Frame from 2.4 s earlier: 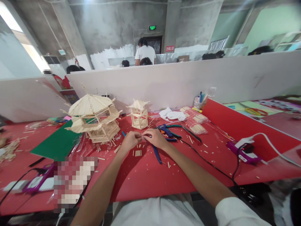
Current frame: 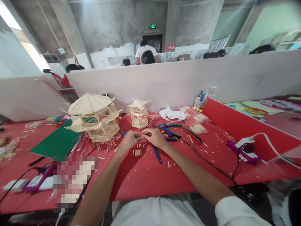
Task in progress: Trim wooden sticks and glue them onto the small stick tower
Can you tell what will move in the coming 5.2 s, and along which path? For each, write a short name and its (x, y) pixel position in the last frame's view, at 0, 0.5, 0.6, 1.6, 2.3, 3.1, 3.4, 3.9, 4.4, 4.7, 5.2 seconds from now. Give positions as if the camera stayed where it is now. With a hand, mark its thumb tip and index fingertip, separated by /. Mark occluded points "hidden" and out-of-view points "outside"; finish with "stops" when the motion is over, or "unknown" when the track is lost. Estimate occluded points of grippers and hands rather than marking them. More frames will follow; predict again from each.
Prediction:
blue-handled cutting pliers: (155, 147) (155, 147) (155, 142) (155, 136) (151, 135) (151, 133) (159, 120) (158, 122) stops
short wooden stick piece: (141, 136) (139, 134) (138, 133) (142, 136) (143, 136) (142, 136) (136, 140) (136, 141) (139, 145) (138, 145) (135, 144)
left hand: (145, 139)/(143, 140) (142, 136)/(139, 137) (142, 136)/(139, 137) (144, 139)/(142, 139) (146, 139)/(145, 139) (143, 139)/(142, 140) (139, 142)/(137, 143) (138, 144)/(134, 144) (141, 149)/(138, 149) (138, 148)/(137, 149) (137, 146)/(135, 146)
right hand: (143, 136)/(140, 135) (149, 141)/(153, 135) (149, 144)/(156, 135) (153, 136)/(159, 139) (149, 136)/(153, 140) (148, 134)/(152, 136) (157, 125)/(163, 122) (155, 126)/(160, 123) stops

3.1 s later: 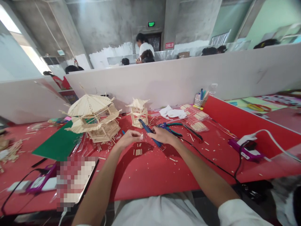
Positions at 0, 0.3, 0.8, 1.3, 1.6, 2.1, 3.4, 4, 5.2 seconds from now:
blue-handled cutting pliers: (150, 132) (159, 120) (157, 121) (156, 122) stops
short wooden stick piece: (142, 136) (136, 139) (136, 141) (139, 145) (138, 145) (136, 143) hidden hidden (139, 143)
left hand: (143, 139)/(142, 139) (139, 141)/(137, 143) (138, 144)/(134, 144) (142, 148)/(138, 149) (139, 148)/(137, 148) (137, 146)/(136, 146) (131, 152)/(128, 151) (137, 151)/(135, 151) (141, 144)/(138, 145)
right hand: (148, 134)/(153, 135) (157, 124)/(163, 121) (155, 125)/(160, 123) (154, 126)/(159, 123) (154, 126)/(159, 123) stops

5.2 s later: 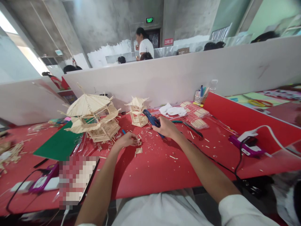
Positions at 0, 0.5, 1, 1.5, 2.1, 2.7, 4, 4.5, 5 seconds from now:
blue-handled cutting pliers: (154, 122) (154, 122) (149, 124) (146, 132) (144, 133) (142, 134) stops
short wooden stick piece: (139, 141) (139, 141) (135, 130) (133, 130) hidden hidden hidden hidden hidden
left hand: (141, 143)/(138, 144) (141, 142)/(139, 143) (138, 132)/(137, 133) (138, 132)/(135, 133) (137, 133)/(135, 134) (136, 135)/(135, 135) (136, 137)/(135, 137) (136, 137)/(135, 137) (135, 135)/(133, 135)
right hand: (153, 126)/(158, 123) (153, 126)/(157, 123) (150, 128)/(148, 127) (148, 136)/(146, 132) (148, 137)/(145, 134) (146, 137)/(144, 138) (146, 139)/(146, 140) (146, 140)/(146, 140) (144, 135)/(146, 135)

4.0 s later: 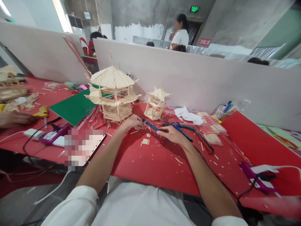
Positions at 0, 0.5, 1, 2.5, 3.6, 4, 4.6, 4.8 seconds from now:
blue-handled cutting pliers: (154, 128) (155, 128) (155, 126) (156, 125) (170, 133) (171, 138) (179, 146) (179, 146)
left hand: (147, 126)/(145, 126) (147, 126)/(145, 126) (145, 124)/(144, 123) (146, 125)/(142, 124) (151, 126)/(147, 126) (152, 128)/(149, 128) (156, 127)/(153, 127) (158, 128)/(154, 127)
right hand: (158, 132)/(156, 133) (157, 132)/(155, 133) (156, 128)/(156, 129) (153, 127)/(156, 131) (160, 137)/(170, 132) (159, 130)/(165, 127) (155, 127)/(153, 122) (155, 126)/(153, 123)

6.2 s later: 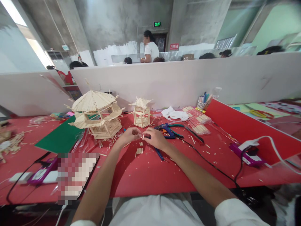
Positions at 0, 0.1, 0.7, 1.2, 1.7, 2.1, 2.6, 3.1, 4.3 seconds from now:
short wooden stick piece: (142, 136) (142, 138) (141, 144) stops
left hand: (143, 137)/(141, 135) (142, 139)/(139, 138) (139, 143)/(139, 143) (138, 143)/(139, 145) (137, 142)/(140, 143) (140, 145)/(141, 144) (141, 146)/(141, 145) (137, 157)/(135, 153) (138, 141)/(136, 144)
right hand: (143, 139)/(142, 136) (143, 141)/(143, 138) (144, 145)/(144, 144) (144, 144)/(143, 144) (145, 143)/(142, 143) (144, 144)/(143, 143) (145, 145)/(143, 143) (145, 142)/(144, 141) (145, 139)/(145, 141)

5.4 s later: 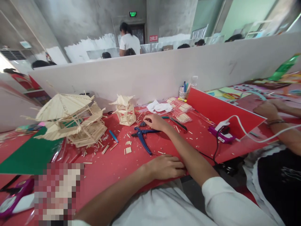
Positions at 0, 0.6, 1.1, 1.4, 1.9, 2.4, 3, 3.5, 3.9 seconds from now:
blue hot glue gun: (144, 124) (144, 124) (149, 122) (151, 122) (150, 122) (150, 117) (145, 110) (137, 116) (135, 116)
thin wooden stick: hidden hidden (122, 127) (121, 126) (124, 128) (125, 126) (126, 123) (128, 124) (128, 124)
left hand: (182, 174)/(185, 172) (161, 144)/(165, 143) (124, 126)/(124, 126) (123, 126)/(123, 127) (127, 128)/(127, 129) (136, 133)/(135, 135) (128, 124)/(127, 124) stops
right hand: (145, 122)/(144, 123) (147, 121)/(145, 122) (151, 125)/(154, 122) (156, 125)/(156, 124) (152, 126)/(156, 124) (151, 122)/(154, 121) (146, 114)/(149, 119) (142, 117)/(147, 124) (142, 118)/(149, 125)

